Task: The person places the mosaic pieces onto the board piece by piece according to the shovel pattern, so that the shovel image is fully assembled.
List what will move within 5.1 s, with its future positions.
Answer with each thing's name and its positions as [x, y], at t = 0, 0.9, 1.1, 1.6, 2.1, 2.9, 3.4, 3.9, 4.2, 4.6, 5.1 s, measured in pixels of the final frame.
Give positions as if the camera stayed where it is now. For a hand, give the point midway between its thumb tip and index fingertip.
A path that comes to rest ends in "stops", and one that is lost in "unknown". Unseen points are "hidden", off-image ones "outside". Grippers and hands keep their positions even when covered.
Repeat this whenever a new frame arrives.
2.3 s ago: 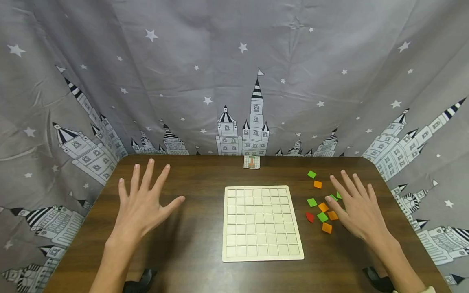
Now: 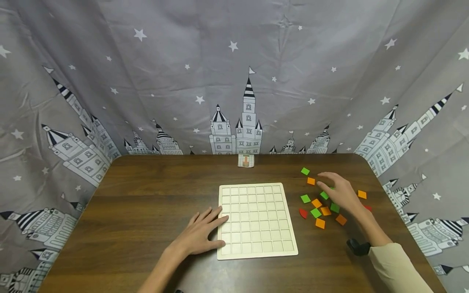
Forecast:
green square mosaic tile: [305, 171] [305, 171] [305, 171] [303, 170] [282, 174] [262, 188] stops
right hand: [309, 178] [298, 172] [298, 172] [295, 171] [274, 174] [255, 188] [253, 188] [252, 189] [252, 189] [252, 189] [273, 180]

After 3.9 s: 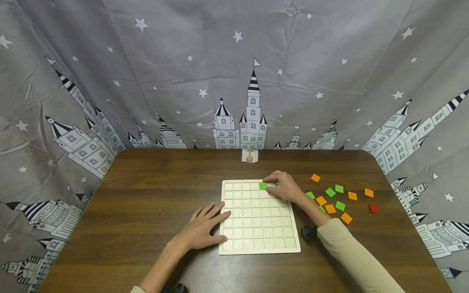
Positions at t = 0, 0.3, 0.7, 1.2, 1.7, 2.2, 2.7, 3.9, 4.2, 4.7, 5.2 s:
green square mosaic tile: [339, 189] [339, 189] [339, 189] [339, 189] [340, 189] [340, 188] [340, 188] [284, 176] [273, 178] [260, 182] [257, 185]
right hand: [255, 185] [255, 185] [255, 185] [277, 176] [314, 181] [329, 186] [330, 186] [274, 175] [263, 177] [249, 182] [246, 184]

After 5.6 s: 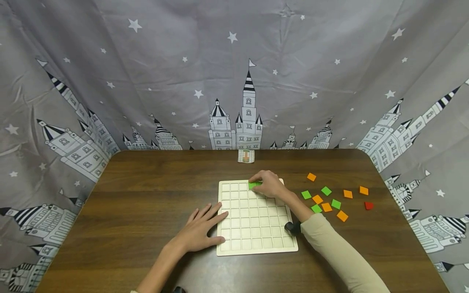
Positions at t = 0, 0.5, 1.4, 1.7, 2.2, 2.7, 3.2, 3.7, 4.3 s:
green square mosaic tile: [326, 190] [326, 190] [326, 190] [326, 190] [326, 190] [326, 192] [326, 192] [326, 191] [304, 181]
right hand: [242, 185] [241, 185] [264, 178] [288, 179] [312, 187] [314, 190] [314, 191] [317, 191] [296, 181]

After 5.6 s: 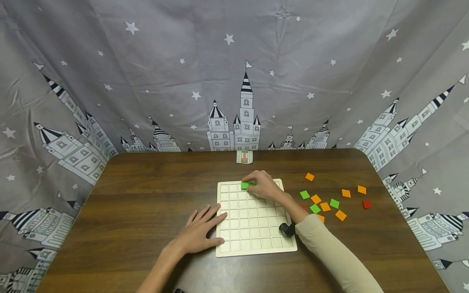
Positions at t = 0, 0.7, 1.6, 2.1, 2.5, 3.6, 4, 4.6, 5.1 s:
orange square mosaic tile: [309, 177] [309, 177] [309, 177] [309, 177] [310, 176] [304, 177] [285, 177] [261, 189] [255, 193]
right hand: [236, 185] [233, 187] [241, 182] [278, 175] [301, 177] [296, 178] [277, 178] [253, 188] [247, 192]

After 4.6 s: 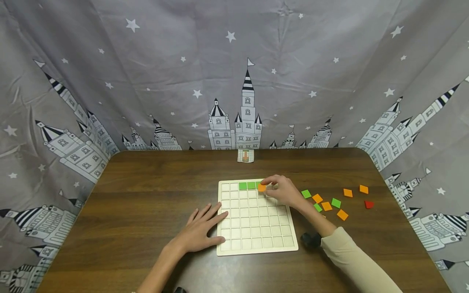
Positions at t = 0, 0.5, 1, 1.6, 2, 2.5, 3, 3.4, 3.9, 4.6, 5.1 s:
orange square mosaic tile: [262, 188] [256, 192] [253, 194] stops
right hand: [254, 188] [248, 191] [245, 192] [245, 192] [263, 187] [298, 187] [308, 195] [308, 196] [305, 195] [302, 191] [303, 198]

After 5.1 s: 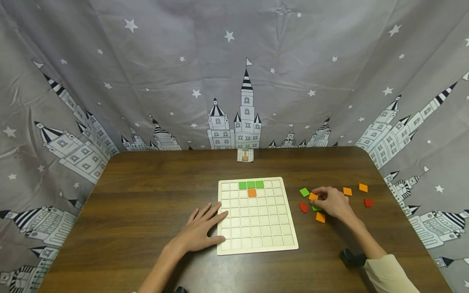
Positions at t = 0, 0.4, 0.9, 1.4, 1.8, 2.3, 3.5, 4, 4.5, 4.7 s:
orange square mosaic tile: [313, 197] [313, 196] [312, 194] [281, 191] [262, 197] [256, 199] stops
right hand: [302, 197] [301, 197] [300, 193] [269, 192] [250, 198] [245, 201] [243, 201] [266, 192] [306, 204] [313, 209]

